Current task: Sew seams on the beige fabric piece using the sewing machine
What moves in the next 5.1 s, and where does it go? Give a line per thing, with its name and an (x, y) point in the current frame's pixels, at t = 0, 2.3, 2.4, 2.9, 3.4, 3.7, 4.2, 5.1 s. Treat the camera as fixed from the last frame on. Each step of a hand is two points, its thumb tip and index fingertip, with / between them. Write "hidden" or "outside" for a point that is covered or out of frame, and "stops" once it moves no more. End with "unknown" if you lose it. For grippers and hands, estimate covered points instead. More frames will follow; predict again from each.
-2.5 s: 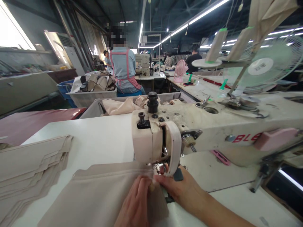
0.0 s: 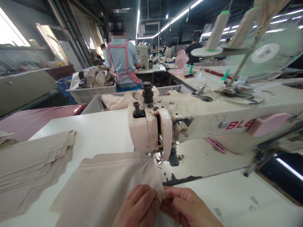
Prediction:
beige fabric piece: (109, 191) (130, 188) (130, 187) (132, 186) (132, 185) (133, 184) (140, 194) (137, 188)
right hand: (165, 210)/(158, 209) (162, 196)/(153, 180) (158, 198)/(152, 183) (157, 174)/(160, 183) (157, 174)/(159, 182) (160, 176)/(161, 182) (158, 177)/(160, 183) (157, 188)/(150, 175)

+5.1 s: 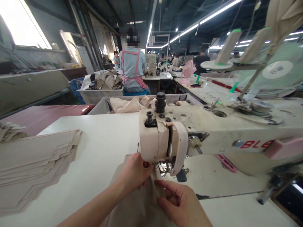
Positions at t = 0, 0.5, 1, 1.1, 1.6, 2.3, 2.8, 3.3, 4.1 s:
beige fabric piece: (137, 201) (128, 189) (134, 185) (134, 185) (135, 190) (140, 198) (138, 196) (136, 182) (132, 150)
left hand: (149, 169)/(152, 177) (137, 214)/(153, 200) outside/(151, 193) (156, 225)/(149, 195) (149, 215)/(148, 211) outside outside outside/(163, 226) (150, 180)/(157, 170)

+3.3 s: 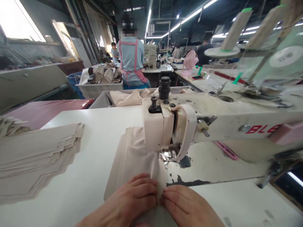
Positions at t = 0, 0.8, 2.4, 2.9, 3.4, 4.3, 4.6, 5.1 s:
beige fabric piece: (140, 169) (134, 140) (121, 178) (123, 173) (118, 173) (117, 172) (116, 167) (116, 170)
left hand: outside/(167, 207) (153, 167)/(160, 158) (148, 196)/(163, 184) (161, 188)/(165, 190) (156, 163)/(156, 169) (155, 156)/(156, 160) (149, 146)/(150, 149) (156, 176)/(156, 188)
right hand: (170, 203)/(159, 203) (175, 186)/(162, 175) (168, 198)/(160, 183) (165, 173)/(169, 184) (169, 187)/(161, 167) (169, 180)/(158, 172) (168, 180)/(157, 170) (176, 197)/(161, 186)

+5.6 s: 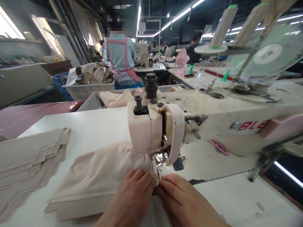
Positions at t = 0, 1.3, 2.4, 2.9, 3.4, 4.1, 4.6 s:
beige fabric piece: (102, 180) (103, 169) (102, 168) (101, 169) (100, 167) (100, 164) (99, 164)
left hand: (153, 185)/(154, 189) (150, 164)/(154, 169) (148, 167)/(153, 171) (149, 167)/(157, 170) (147, 162)/(150, 168) (145, 157)/(148, 162) (146, 157)/(149, 160)
right hand: (162, 195)/(152, 192) (172, 184)/(156, 173) (171, 179)/(155, 168) (172, 177)/(154, 167) (172, 174)/(155, 164) (174, 177)/(160, 170) (174, 175)/(160, 167)

